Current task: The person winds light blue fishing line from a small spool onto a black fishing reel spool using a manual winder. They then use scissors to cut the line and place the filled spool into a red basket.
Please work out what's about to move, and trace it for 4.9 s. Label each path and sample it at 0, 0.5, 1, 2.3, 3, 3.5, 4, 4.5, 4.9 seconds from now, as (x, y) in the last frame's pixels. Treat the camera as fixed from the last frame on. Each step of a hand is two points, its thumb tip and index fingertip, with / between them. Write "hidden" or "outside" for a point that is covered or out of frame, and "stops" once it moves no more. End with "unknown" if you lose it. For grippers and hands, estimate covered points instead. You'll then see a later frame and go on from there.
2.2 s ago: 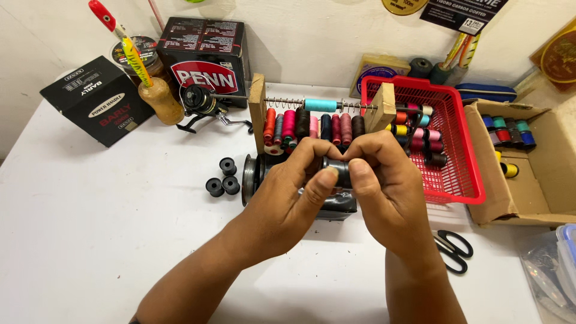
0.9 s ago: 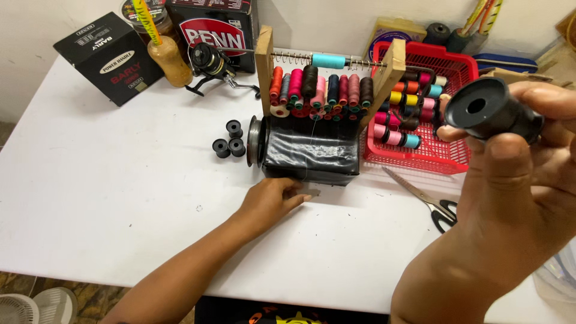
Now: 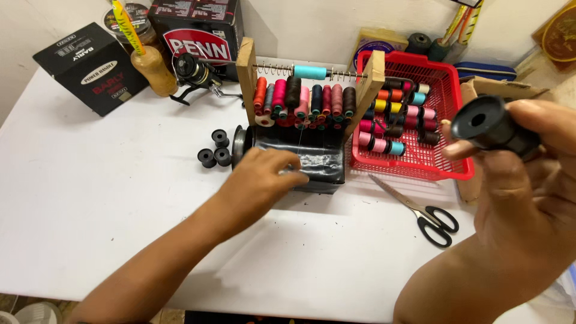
black plastic spool: (494, 127) (494, 135) (474, 132) (350, 118) (379, 110) (387, 109) (374, 111) (344, 134) (332, 138)
light blue line: (300, 144) (302, 136) (309, 130) (323, 131) (345, 127) (358, 125) (335, 98) (337, 119) (333, 107)
left hand: (287, 182)/(303, 177) (296, 181)/(296, 186) (300, 152)/(310, 149) (316, 116)/(320, 119) (314, 149)/(317, 152) (353, 131)/(368, 101) (340, 111)/(343, 112) (336, 124)/(338, 131) (332, 118)/(337, 121)
right hand: (498, 152)/(520, 112) (498, 162)/(521, 121) (473, 151)/(495, 121) (338, 146)/(335, 140) (360, 134)/(358, 129) (364, 130)/(364, 123) (369, 136)/(353, 118) (344, 150)/(348, 117) (334, 153)/(332, 127)

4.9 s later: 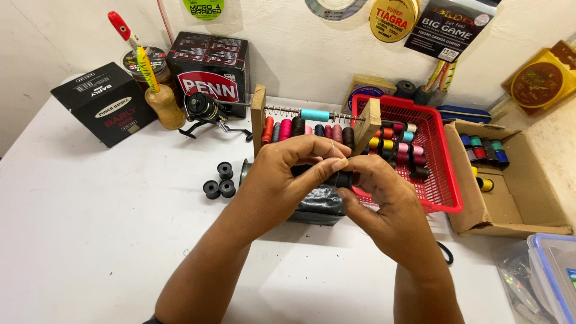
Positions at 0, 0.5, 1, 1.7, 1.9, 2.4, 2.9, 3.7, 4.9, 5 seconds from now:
black plastic spool: (337, 178) (333, 178) (330, 182) (327, 184) (326, 185) (325, 187) (325, 186) (325, 190) (383, 165) (377, 166)
light blue line: (338, 152) (333, 171) (329, 178) (331, 168) (331, 168) (331, 167) (331, 167) (333, 168) (327, 164) (326, 166)
left hand: (340, 163)/(344, 165) (334, 155)/(337, 159) (336, 155)/(339, 155) (337, 153)/(340, 150) (337, 153)/(340, 150) (337, 153)/(339, 150) (337, 151)/(338, 151) (338, 153)/(340, 151) (368, 207)/(370, 204) (368, 209)/(366, 204)
right hand: (339, 191)/(336, 169) (337, 196)/(340, 167) (335, 195)/(333, 174) (325, 200)/(327, 178) (324, 202)/(328, 178) (325, 201)/(328, 183) (326, 200)/(327, 180) (325, 202)/(328, 187) (389, 176)/(395, 158) (382, 177)/(387, 159)

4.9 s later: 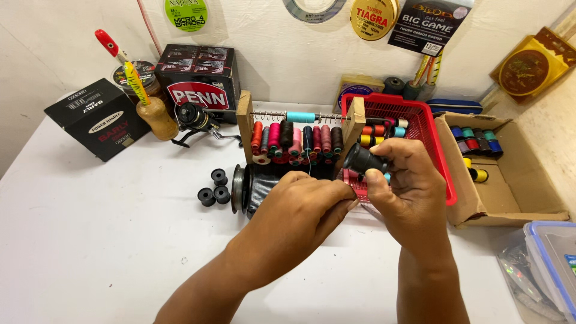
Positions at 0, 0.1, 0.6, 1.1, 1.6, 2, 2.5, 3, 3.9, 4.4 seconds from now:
black plastic spool: (365, 162) (360, 163) (334, 188) (313, 213) (338, 201) (363, 169) (337, 193) (321, 211) (360, 168) (333, 198)
light blue line: (310, 164) (309, 165) (323, 174) (308, 199) (335, 181) (304, 160) (328, 183) (322, 193) (345, 197) (323, 192)
left hand: (352, 204)/(354, 201) (351, 206)/(350, 201) (323, 179)/(313, 185) (316, 183)/(312, 191) (336, 183)/(340, 187) (349, 204)/(334, 210) (326, 181)/(323, 180) (327, 179)/(326, 186) (345, 217)/(340, 215) (325, 185)/(323, 186)
right hand: (372, 172)/(377, 154) (366, 173)/(369, 155) (326, 197)/(330, 177) (318, 227)/(317, 208) (340, 221)/(350, 193) (366, 181)/(375, 162) (332, 204)/(329, 180) (328, 225)/(324, 204) (364, 179)/(368, 157) (332, 210)/(327, 186)

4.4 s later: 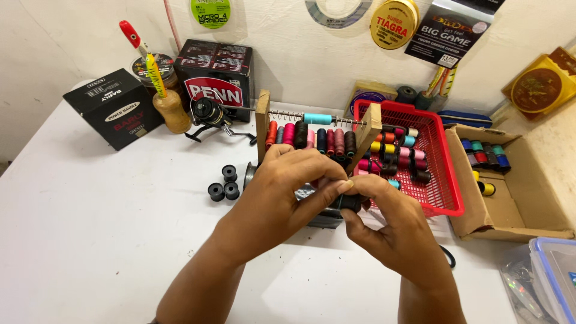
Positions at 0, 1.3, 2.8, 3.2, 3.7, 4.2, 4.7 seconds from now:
black plastic spool: (347, 201) (360, 199) (378, 157) (374, 172) (419, 232) (429, 246) (425, 245)
light blue line: (343, 193) (359, 192) (377, 161) (365, 168) (354, 175) stops
left hand: (346, 187)/(342, 188) (356, 175)/(356, 184) (365, 165)/(376, 162) (382, 178)/(382, 177) (411, 233)/(414, 228) (418, 248)/(427, 241) (414, 247)/(425, 242)
right hand: (346, 213)/(343, 188) (364, 215)/(369, 188) (371, 170)/(393, 152) (387, 215)/(400, 157) (468, 306)/(401, 210) outside/(413, 226) (482, 320)/(410, 229)

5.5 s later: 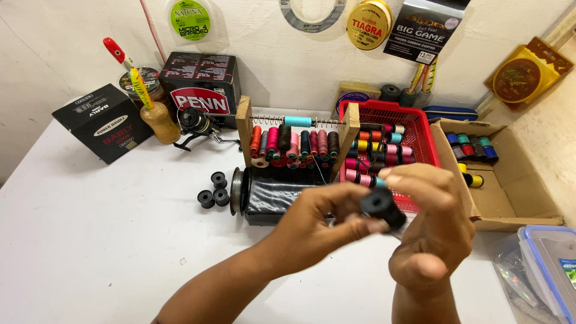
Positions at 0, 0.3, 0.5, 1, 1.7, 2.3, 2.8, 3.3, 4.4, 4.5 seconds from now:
black plastic spool: (383, 208) (353, 179) (356, 181) (354, 178) (364, 169) (343, 169) (315, 158) (326, 162) (284, 232) (285, 233)
black-handled scissors: (419, 254) (419, 254) (419, 254) (419, 254) (419, 254) (419, 254) (419, 254) (408, 245) (402, 287) (368, 280)
light blue line: (320, 172) hidden hidden hidden hidden hidden hidden hidden (290, 195) (291, 195)
left hand: (381, 229)/(382, 212) (355, 198)/(351, 177) (355, 199)/(354, 176) (351, 196)/(353, 172) (353, 190)/(356, 187) (335, 170)/(327, 190) (308, 145)/(323, 167) (315, 147)/(345, 167) (282, 212)/(287, 248) (283, 211)/(287, 249)
right hand: (438, 274)/(393, 184) (364, 211)/(374, 170) (362, 203)/(368, 168) (349, 199)/(369, 162) (367, 186)/(378, 159) (332, 192)/(362, 175) (403, 214)/(412, 205) (409, 265)/(417, 246) (401, 323)/(411, 288) (370, 307)/(378, 269)

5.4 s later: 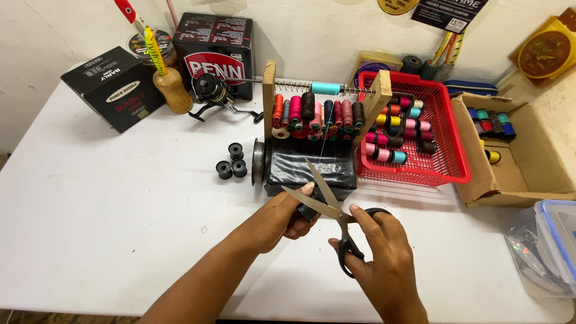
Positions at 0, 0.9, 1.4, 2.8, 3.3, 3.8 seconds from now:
black plastic spool: (311, 205) (309, 204) (305, 201) (313, 188) (316, 180) (317, 176)
black-handled scissors: (342, 218) (341, 217) (375, 215) (354, 209) stops
light blue line: (321, 155) (320, 156) (318, 161) (320, 154) (318, 152) (309, 150)
left hand: (312, 185)/(305, 221) (310, 183)/(300, 218) (306, 180)/(307, 216) (304, 183)/(320, 183) (315, 191)/(309, 179) (311, 190)/(309, 174)
right hand: (335, 240)/(355, 207) (345, 229)/(355, 210) (357, 226)/(377, 215) (337, 225)/(347, 202) stops

